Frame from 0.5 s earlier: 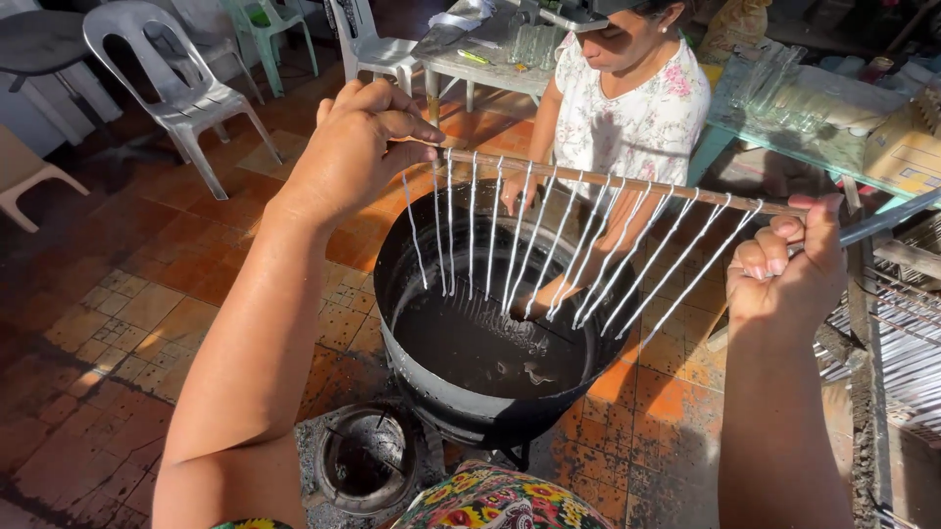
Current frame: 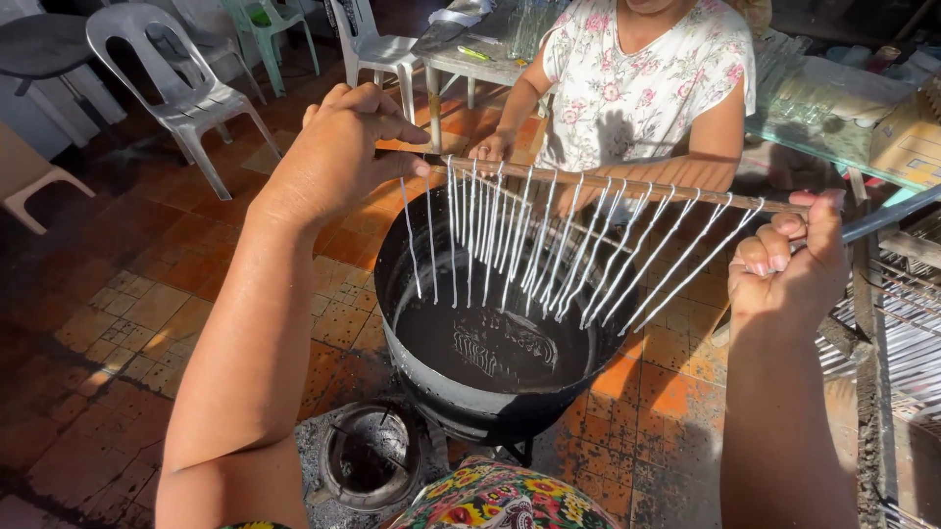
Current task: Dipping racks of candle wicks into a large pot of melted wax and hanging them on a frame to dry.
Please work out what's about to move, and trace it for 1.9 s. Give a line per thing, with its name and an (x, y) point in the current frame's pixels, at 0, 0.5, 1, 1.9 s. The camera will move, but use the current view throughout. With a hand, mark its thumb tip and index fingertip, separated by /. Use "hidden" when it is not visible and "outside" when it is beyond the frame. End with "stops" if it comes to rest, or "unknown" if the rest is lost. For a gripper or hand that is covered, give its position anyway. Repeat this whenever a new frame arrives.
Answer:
wooden rod with white wicks: (606, 182) (601, 197) (571, 199) (578, 197)
wax-coated metal ladle: (892, 215) (905, 215) (907, 210) outside
left hand: (426, 171)/(428, 147) (459, 181)/(458, 177) (493, 196)/(491, 189) (599, 207)/(598, 189)
right hand: (829, 194)/(803, 208) (833, 202)/(794, 215) (815, 213)/(782, 221) (827, 228)/(787, 232)

